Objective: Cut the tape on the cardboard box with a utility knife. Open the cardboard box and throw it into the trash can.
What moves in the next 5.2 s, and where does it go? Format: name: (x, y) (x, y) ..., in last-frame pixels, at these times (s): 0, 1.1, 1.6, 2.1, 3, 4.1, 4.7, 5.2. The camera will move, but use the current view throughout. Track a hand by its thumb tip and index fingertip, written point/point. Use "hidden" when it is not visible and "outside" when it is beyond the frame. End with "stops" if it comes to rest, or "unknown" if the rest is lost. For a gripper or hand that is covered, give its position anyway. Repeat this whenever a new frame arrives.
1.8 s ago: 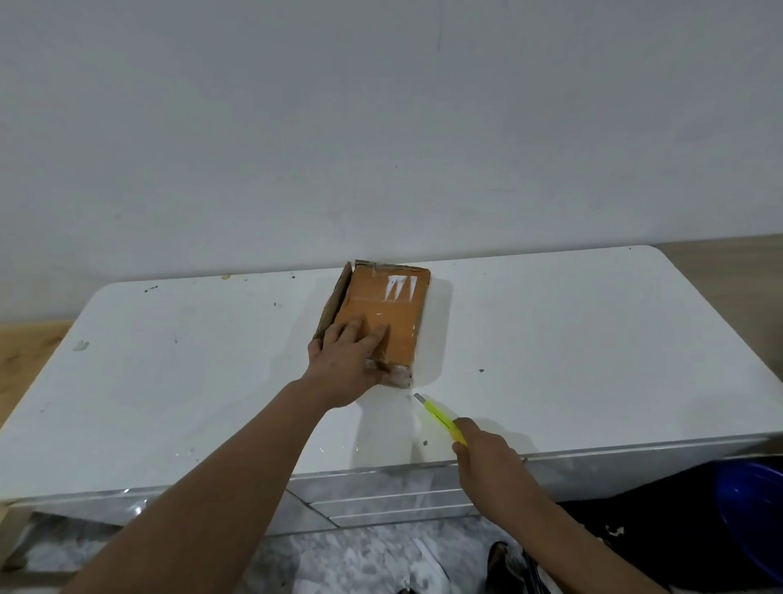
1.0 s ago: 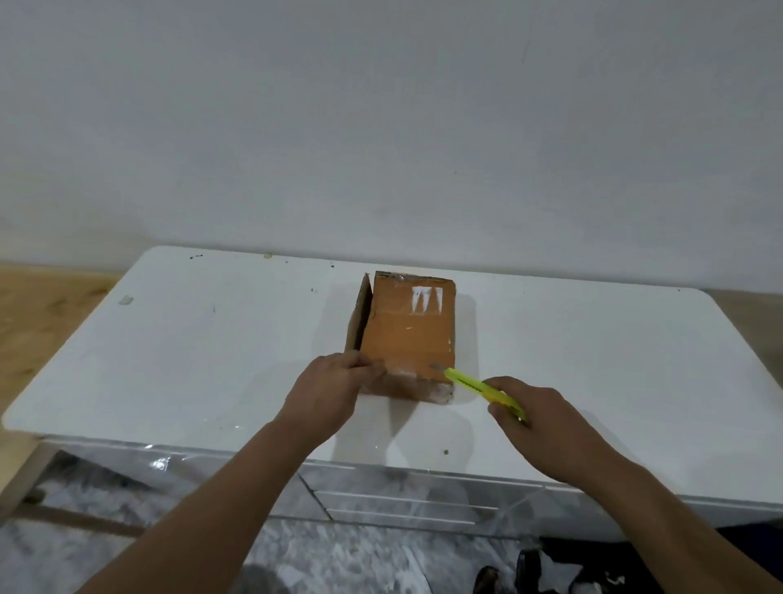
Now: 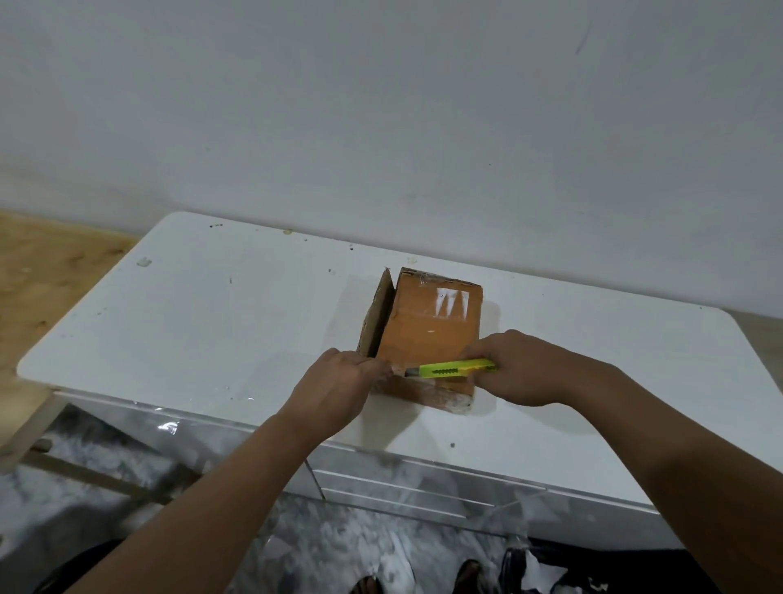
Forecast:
brown cardboard box: (427, 333) (427, 338) (443, 359) (466, 362) stops
yellow utility knife: (455, 367) (472, 351) (505, 319) (506, 302) (452, 332) (512, 278) (579, 361) (590, 370)
left hand: (357, 382)/(384, 375) (379, 328)/(392, 308) (432, 410)/(439, 386) (463, 387)/(477, 384) (397, 364)/(397, 381) (393, 360)/(402, 374) (395, 364)/(408, 375) (394, 368)/(406, 381)
right hand: (470, 371)/(454, 369) (478, 365)/(470, 364) (511, 336)/(502, 332) (515, 314)/(509, 315) (469, 327)/(448, 318) (523, 284)/(524, 296) (587, 378)/(572, 390) (591, 385)/(592, 392)

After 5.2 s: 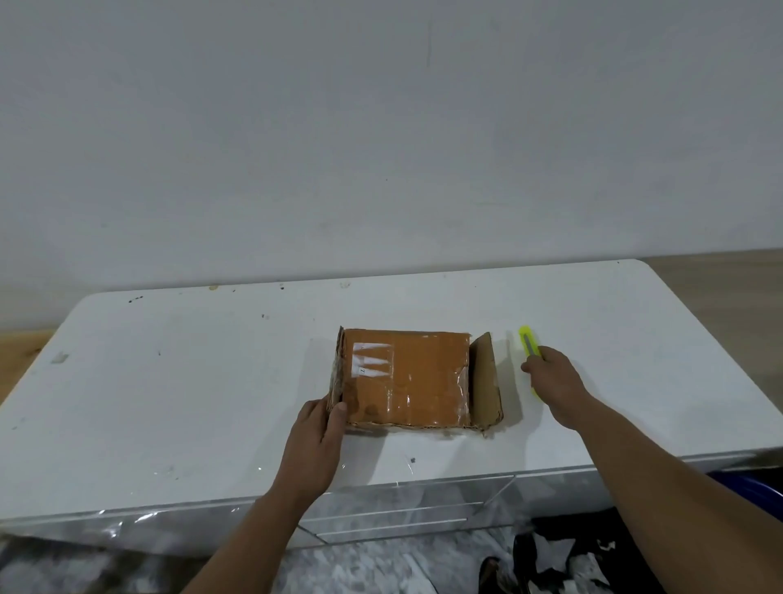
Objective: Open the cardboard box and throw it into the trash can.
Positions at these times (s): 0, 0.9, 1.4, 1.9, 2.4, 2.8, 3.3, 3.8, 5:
brown cardboard box: (410, 381) (412, 385) (413, 367) (411, 359) (407, 354) (402, 347) (402, 342) stops
left hand: (337, 400)/(353, 410) (351, 418)/(335, 370) (367, 412)/(352, 350) (378, 417)/(347, 348) (381, 411)/(347, 350) (373, 407)/(325, 359) (372, 365)/(338, 364) (382, 354)/(374, 330) (396, 354)/(382, 321)
right hand: (532, 364)/(533, 370) (478, 396)/(466, 384) (459, 362)/(445, 350) (435, 339)/(441, 305) (417, 324)/(428, 297) (417, 321)/(426, 297) (423, 322)/(424, 299) (434, 321)/(429, 300) (445, 321)/(437, 304)

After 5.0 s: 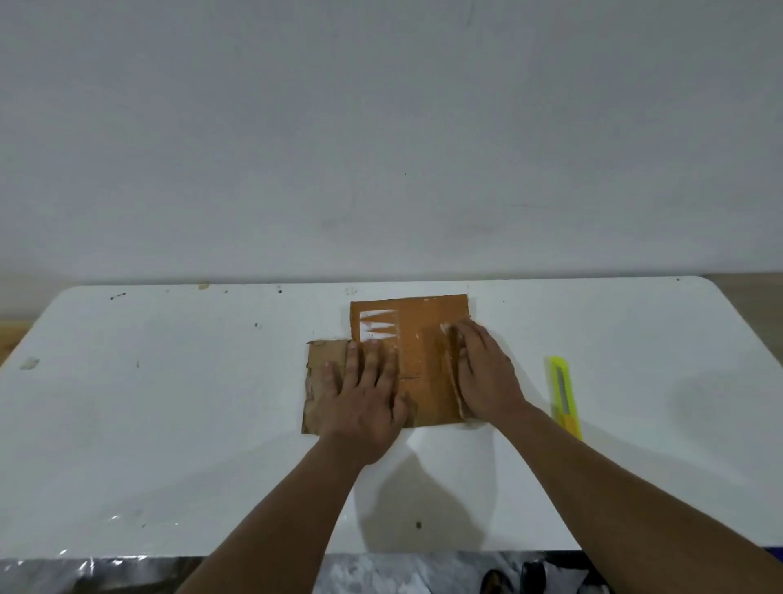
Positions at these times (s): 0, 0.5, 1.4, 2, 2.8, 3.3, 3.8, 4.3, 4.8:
brown cardboard box: (412, 364) (410, 364) (410, 362) (414, 360) (439, 356) (700, 341) outside outside outside
left hand: (405, 387)/(390, 344) (401, 387)/(388, 344) (335, 349)/(338, 334) (381, 360)/(357, 331) (403, 354)/(392, 333) (640, 321)/(617, 270) outside outside outside
right hand: (465, 349)/(457, 325) (456, 353)/(462, 321) (448, 350)/(461, 320) (449, 348)/(466, 319) (472, 351)/(490, 332) outside outside outside outside

